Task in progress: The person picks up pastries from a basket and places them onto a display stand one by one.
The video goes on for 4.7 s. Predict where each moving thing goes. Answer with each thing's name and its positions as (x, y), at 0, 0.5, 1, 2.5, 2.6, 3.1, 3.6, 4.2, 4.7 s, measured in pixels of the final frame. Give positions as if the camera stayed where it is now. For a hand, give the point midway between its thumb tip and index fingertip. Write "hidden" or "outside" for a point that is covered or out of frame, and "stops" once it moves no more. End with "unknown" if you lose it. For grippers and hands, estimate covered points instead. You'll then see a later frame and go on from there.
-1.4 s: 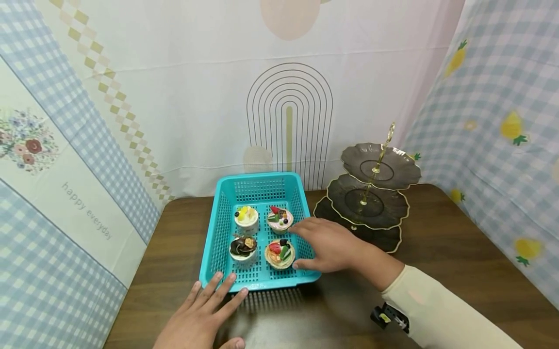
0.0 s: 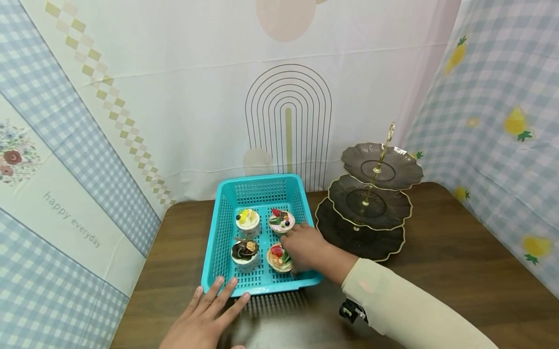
cream cupcake with red and green fruit: (279, 259) (279, 258) (276, 257) (310, 213) (316, 209) (346, 181) (374, 165) (381, 166) (379, 166)
right hand: (290, 258) (289, 259) (282, 258) (314, 210) (321, 206) (354, 179) (384, 164) (391, 164) (390, 164)

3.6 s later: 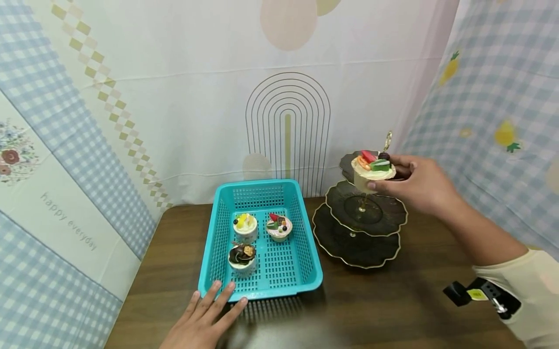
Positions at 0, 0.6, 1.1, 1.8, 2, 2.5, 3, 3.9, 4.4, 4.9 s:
right hand: (381, 170) (388, 171) (387, 171) (394, 169) (396, 165) (357, 197) (324, 220) (278, 244) (265, 250) (257, 252)

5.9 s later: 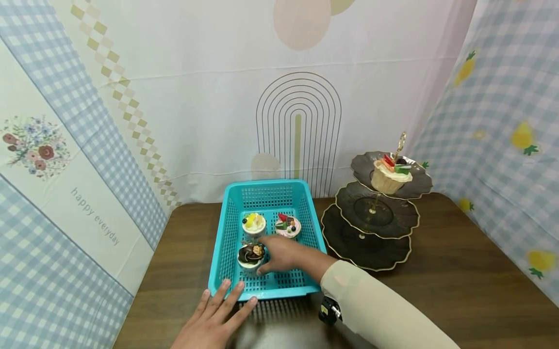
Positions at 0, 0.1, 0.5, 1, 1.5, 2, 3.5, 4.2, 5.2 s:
chocolate-topped cupcake: (252, 258) (252, 257) (252, 258) (252, 257) (255, 250) (274, 242) (343, 220) (365, 213) (372, 212)
right hand: (258, 256) (257, 256) (256, 256) (257, 256) (260, 248) (278, 239) (351, 217) (371, 213) (379, 213)

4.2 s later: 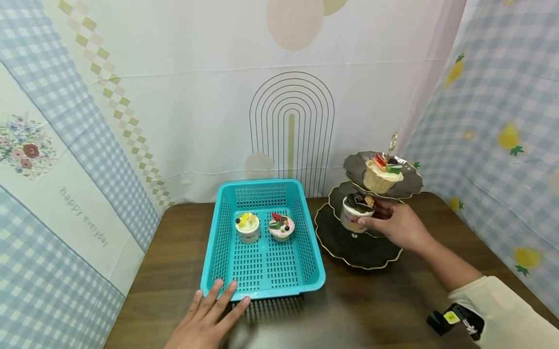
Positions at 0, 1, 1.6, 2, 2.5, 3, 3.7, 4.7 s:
right hand: (363, 212) (372, 212) (382, 208) (371, 218) (331, 225) (303, 221) (284, 221) (282, 226)

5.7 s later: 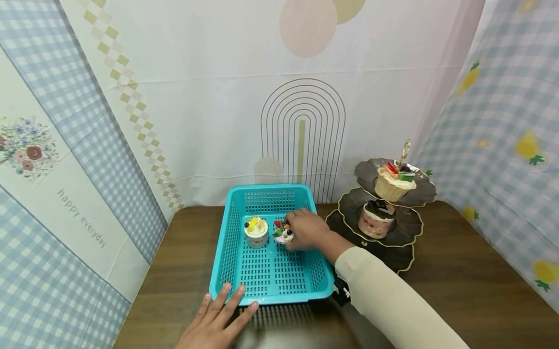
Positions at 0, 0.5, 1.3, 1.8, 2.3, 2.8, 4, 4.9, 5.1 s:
pink cupcake with strawberry and blueberry: (284, 233) (284, 222) (298, 233) (318, 242) (339, 251) (352, 259) (353, 244) stops
right hand: (288, 233) (286, 222) (301, 232) (321, 240) (341, 249) (354, 258) (356, 248) (360, 247) (362, 248)

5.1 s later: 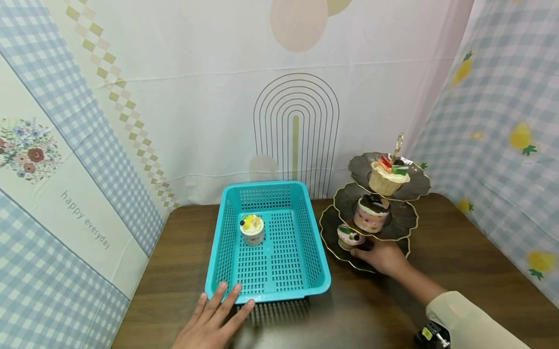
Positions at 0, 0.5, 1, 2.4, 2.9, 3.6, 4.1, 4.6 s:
right hand: (358, 243) (361, 247) (342, 253) (292, 224) (283, 219) (277, 218) (270, 216) (265, 213)

